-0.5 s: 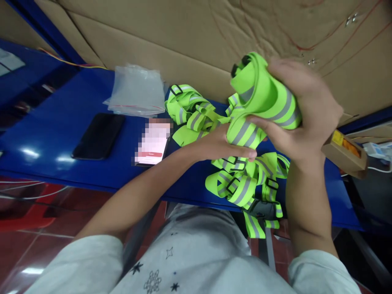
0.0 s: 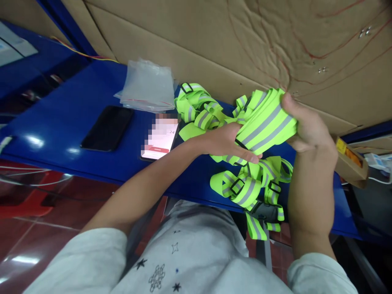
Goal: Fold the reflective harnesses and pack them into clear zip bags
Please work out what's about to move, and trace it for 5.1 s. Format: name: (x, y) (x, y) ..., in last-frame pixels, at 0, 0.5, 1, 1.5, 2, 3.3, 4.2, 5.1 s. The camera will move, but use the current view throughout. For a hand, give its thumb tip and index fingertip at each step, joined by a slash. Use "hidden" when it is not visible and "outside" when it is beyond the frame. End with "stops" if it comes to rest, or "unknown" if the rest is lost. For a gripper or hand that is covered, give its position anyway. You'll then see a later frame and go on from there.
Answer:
neon green reflective harness: (267, 123) (248, 130) (244, 122) (261, 125) (260, 127) (249, 130) (261, 132) (252, 135)
left hand: (261, 162)/(259, 150) (253, 161)/(257, 153) (254, 145)/(255, 137) (253, 161)/(259, 155) (249, 160)/(254, 145) unknown
right hand: (274, 95)/(258, 108) (238, 150)/(233, 126) (237, 133)/(237, 108) (254, 122)/(253, 119) (264, 110)/(257, 119) (241, 158)/(240, 107) (265, 124)/(259, 115) (251, 141)/(248, 134)

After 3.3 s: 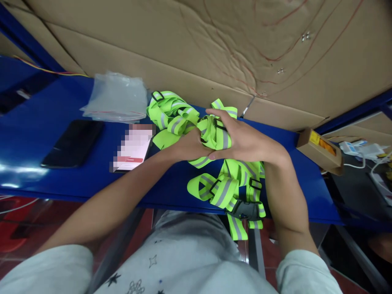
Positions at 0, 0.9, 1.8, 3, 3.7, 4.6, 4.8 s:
neon green reflective harness: (214, 132) (226, 133) (222, 136) hidden (250, 186) (249, 196) (244, 199)
clear zip bag: hidden hidden hidden hidden (113, 98) (192, 193) (190, 192)
right hand: (209, 160)/(203, 111) (225, 125)/(225, 117) (221, 142)/(221, 136) unknown

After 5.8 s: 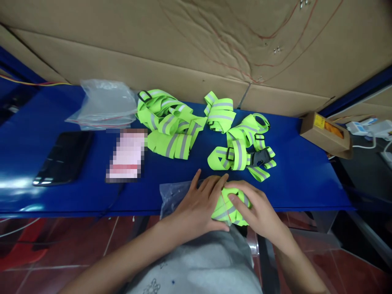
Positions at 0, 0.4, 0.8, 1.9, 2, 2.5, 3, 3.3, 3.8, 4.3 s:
neon green reflective harness: (232, 207) (231, 207) (229, 192) (210, 192) (205, 185) (205, 184) (200, 185) (199, 189) (198, 197) (199, 199)
clear zip bag: (193, 203) (194, 202) (191, 190) (215, 183) (210, 176) (207, 176) (202, 178) (201, 181) (198, 192) (199, 195)
left hand: (229, 229)/(228, 177) (228, 224)/(231, 178) (224, 199)/(232, 163) (225, 175)/(222, 159) (222, 165)/(219, 153) (209, 146)/(213, 149) (209, 147)/(211, 152) (210, 151)/(210, 157) (216, 169)/(212, 170) (215, 165)/(218, 170)
right hand: (232, 198)/(224, 187) (231, 199)/(223, 197) (234, 192)/(230, 184) (242, 183)/(254, 186) (240, 176)/(246, 177) (239, 169)/(243, 177) (232, 169)/(234, 173) (228, 169)/(231, 174) (220, 177)/(221, 176) (222, 173)/(227, 178)

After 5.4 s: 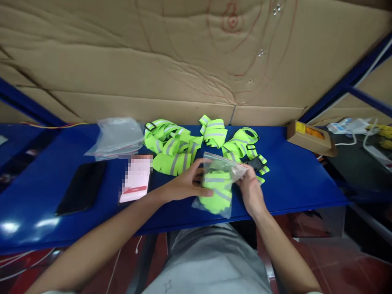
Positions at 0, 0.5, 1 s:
neon green reflective harness: (216, 190) (278, 160) (275, 134)
clear zip bag: (217, 185) (284, 154) (279, 133)
left hand: (213, 195)/(212, 162) (218, 197)/(225, 183) (219, 197)/(224, 193)
right hand: (244, 178)/(237, 172) (300, 147)/(307, 148) (283, 127)/(293, 120)

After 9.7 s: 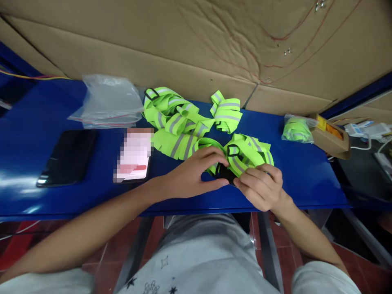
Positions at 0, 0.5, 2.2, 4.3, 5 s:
left hand: (227, 181)/(229, 167) (223, 187)/(228, 176) unknown
right hand: (236, 180)/(239, 187) (229, 193)/(236, 195) unknown

